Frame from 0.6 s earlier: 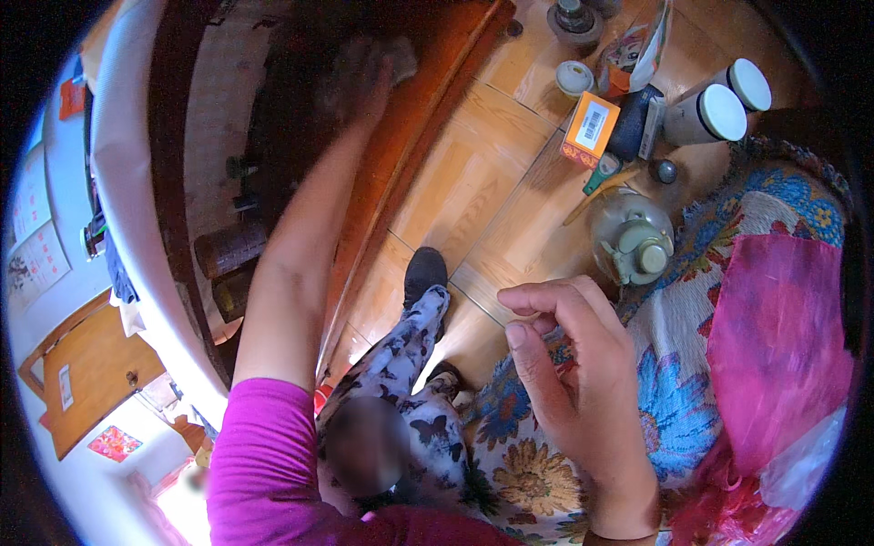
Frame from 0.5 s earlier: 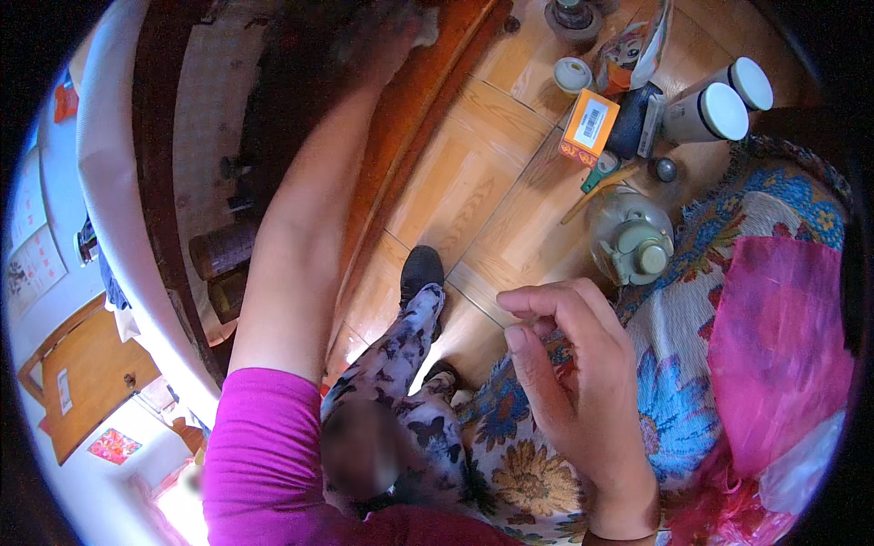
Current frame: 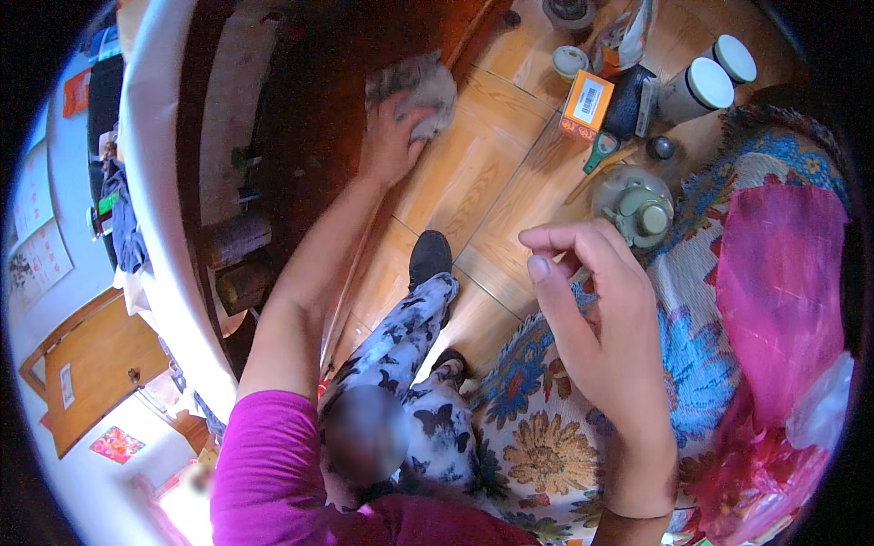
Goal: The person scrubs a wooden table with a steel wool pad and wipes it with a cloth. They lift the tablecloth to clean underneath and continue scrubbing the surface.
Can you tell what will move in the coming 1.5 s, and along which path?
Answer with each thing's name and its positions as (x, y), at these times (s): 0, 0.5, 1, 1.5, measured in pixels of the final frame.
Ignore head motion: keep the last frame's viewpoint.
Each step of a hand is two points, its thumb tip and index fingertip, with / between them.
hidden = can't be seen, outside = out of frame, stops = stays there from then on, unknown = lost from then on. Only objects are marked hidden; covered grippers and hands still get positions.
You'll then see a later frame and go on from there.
grey wiping cloth: (412, 93) (389, 127) (364, 126) (335, 175)
left hand: (417, 137)/(429, 110) (369, 133)/(361, 109) (398, 135)/(394, 105) (332, 237)/(311, 219)
right hand: (541, 267)/(545, 245) (547, 255)/(550, 240) (551, 257)/(552, 239) (553, 238)/(554, 223)

